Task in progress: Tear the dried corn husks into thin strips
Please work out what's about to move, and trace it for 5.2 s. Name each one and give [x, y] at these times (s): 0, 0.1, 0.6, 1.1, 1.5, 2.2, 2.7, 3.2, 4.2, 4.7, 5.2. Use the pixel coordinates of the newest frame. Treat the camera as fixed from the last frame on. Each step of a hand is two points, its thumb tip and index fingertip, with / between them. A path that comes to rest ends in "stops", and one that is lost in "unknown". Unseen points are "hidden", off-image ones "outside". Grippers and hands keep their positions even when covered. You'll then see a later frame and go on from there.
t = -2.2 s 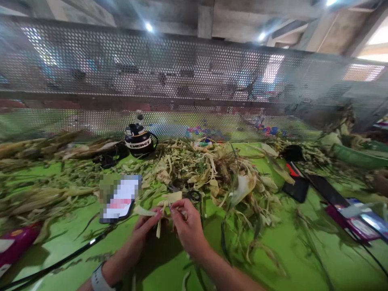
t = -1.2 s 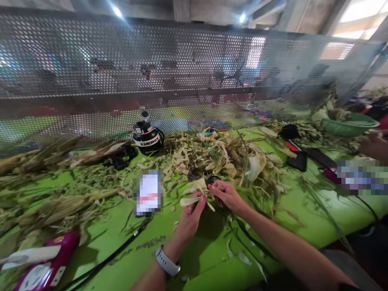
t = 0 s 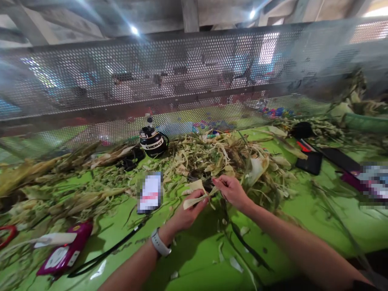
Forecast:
narrow pale corn husk strip: [201, 198] [199, 201] [210, 216] [219, 236] [214, 223] [207, 210] [201, 205] [204, 206] [206, 213] [199, 193] [201, 191]
left hand: [208, 199]/[208, 206] [206, 201]/[208, 207] [213, 215]/[214, 223] unknown
right hand: [213, 180]/[221, 190] [211, 182]/[218, 192] [202, 196]/[210, 207] [204, 203]/[216, 211] [212, 186]/[216, 202] [207, 194]/[216, 203] [210, 190]/[219, 202] [213, 184]/[220, 196] [211, 185]/[220, 197] [202, 209]/[211, 211] [209, 194]/[213, 201]

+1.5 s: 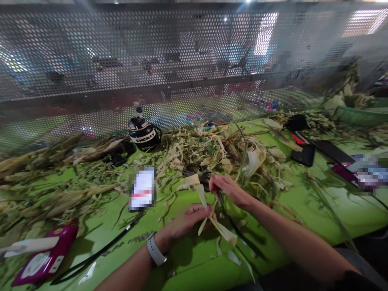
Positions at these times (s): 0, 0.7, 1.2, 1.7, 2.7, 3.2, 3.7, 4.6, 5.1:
narrow pale corn husk strip: [212, 218] [205, 206] [198, 200] [201, 202] [203, 209] [196, 188] [198, 186] [201, 198] [202, 196]
left hand: [213, 209]/[215, 225] [207, 204]/[206, 210] [205, 200]/[202, 203] [209, 205]/[210, 200] [209, 201]/[208, 205] [199, 191]/[194, 192] [200, 191]/[197, 205] [204, 201]/[203, 206] [201, 195]/[204, 198]
right hand: [210, 180]/[214, 196] [205, 189]/[213, 197] [207, 185]/[216, 196] [211, 178]/[218, 190] [208, 179]/[217, 192] [199, 204]/[209, 205] [206, 188]/[211, 196] [209, 192]/[219, 204] [210, 184]/[211, 190]

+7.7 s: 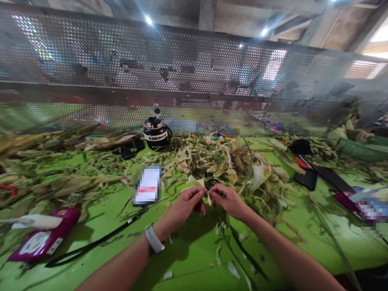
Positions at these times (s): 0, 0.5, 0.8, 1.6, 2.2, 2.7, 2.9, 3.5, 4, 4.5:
narrow pale corn husk strip: [202, 188] [206, 192] [209, 194] [221, 206] hidden hidden hidden hidden hidden hidden
wide pale corn husk: [198, 184] [198, 184] [198, 184] [198, 184] [198, 180] [211, 185] [213, 182] [215, 181] stops
left hand: [207, 191]/[206, 200] [210, 195]/[211, 201] [212, 200]/[216, 201] [187, 188]/[191, 193] [196, 186]/[195, 184] [206, 198]/[203, 181] [205, 194]/[205, 184] [202, 192]/[203, 185] [203, 188]/[201, 187] [206, 195]/[203, 190]
right hand: [209, 194]/[209, 197] [211, 193]/[210, 195] [212, 196]/[212, 201] [221, 190]/[218, 188] [212, 192]/[210, 180] [215, 184]/[210, 183] [219, 182]/[214, 184] [224, 180]/[221, 190] [227, 180]/[224, 185] [229, 181]/[223, 184]

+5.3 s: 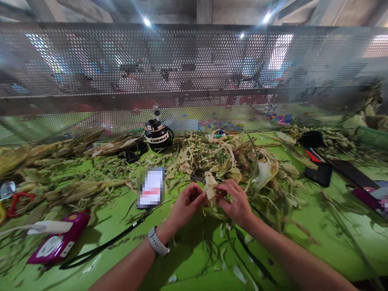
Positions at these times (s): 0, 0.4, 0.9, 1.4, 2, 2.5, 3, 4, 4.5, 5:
wide pale corn husk: [210, 187] [203, 187] [210, 199] [218, 193] [220, 185] [217, 184] [218, 185] [209, 195] [215, 188] [215, 187]
left hand: [207, 193]/[201, 196] [201, 186]/[195, 190] [205, 193]/[201, 196] [209, 200]/[213, 194] [207, 197]/[206, 203] [197, 191]/[198, 196] [203, 190]/[200, 206] [195, 183]/[201, 191] [183, 183]/[170, 169] [211, 201]/[205, 179]
right hand: [218, 195]/[216, 193] [218, 196]/[214, 196] [213, 195]/[217, 197] [221, 189]/[220, 195] [231, 178]/[229, 182] [238, 170]/[235, 176] [238, 171]/[234, 180] [217, 190]/[218, 195] [223, 181]/[227, 186] [220, 185]/[222, 190]

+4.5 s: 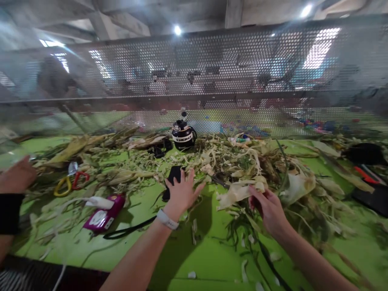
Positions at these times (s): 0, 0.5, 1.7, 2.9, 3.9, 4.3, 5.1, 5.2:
wide pale corn husk: [238, 194] [238, 193] [236, 196] [275, 184] [229, 202] [238, 197] [228, 207] [228, 207]
left hand: [204, 184]/[192, 168] [234, 207]/[228, 183] [225, 197]/[223, 194] [204, 179]/[204, 176] [218, 188]/[219, 193] [209, 187]/[209, 196] [229, 200]/[228, 203] [231, 201]/[229, 206]
right hand: [249, 188]/[251, 195] [244, 192]/[246, 197] [250, 189]/[247, 194] [259, 181]/[258, 194] [233, 212]/[237, 216] [235, 202]/[233, 202] [229, 213]/[232, 214] [231, 211]/[232, 210]

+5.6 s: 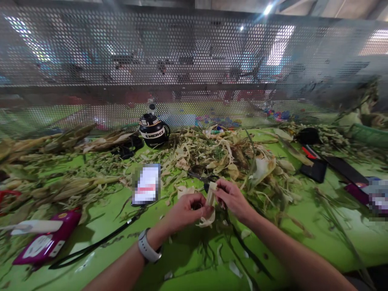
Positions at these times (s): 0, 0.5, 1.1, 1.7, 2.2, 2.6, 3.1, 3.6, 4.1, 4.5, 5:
wide pale corn husk: [210, 200] [218, 192] [210, 181] [203, 185] [189, 190] [190, 189] [182, 173] [188, 176] [190, 175] [189, 174] [169, 176]
black-handled scissors: [202, 179] [202, 179] [202, 179] [202, 179] [207, 183] [207, 182] [211, 187] [204, 192] [203, 190] [206, 189] [214, 178]
left hand: [212, 208]/[205, 213] [207, 213]/[205, 208] [187, 193]/[189, 199] [200, 193]/[198, 197] [190, 181]/[191, 189] [189, 181]/[191, 190] [181, 175]/[185, 181] [185, 180]/[187, 188] [187, 183]/[187, 192] [184, 180]/[185, 187] [176, 172]/[177, 170]
right hand: [211, 189]/[215, 195] [232, 170]/[237, 179] [230, 169]/[231, 180] [211, 180]/[211, 190] [213, 187]/[214, 184] [216, 188]/[214, 184] [215, 191]/[213, 197] [208, 194]/[207, 204] [206, 193]/[207, 204] [208, 189]/[210, 202] [217, 182]/[213, 191]

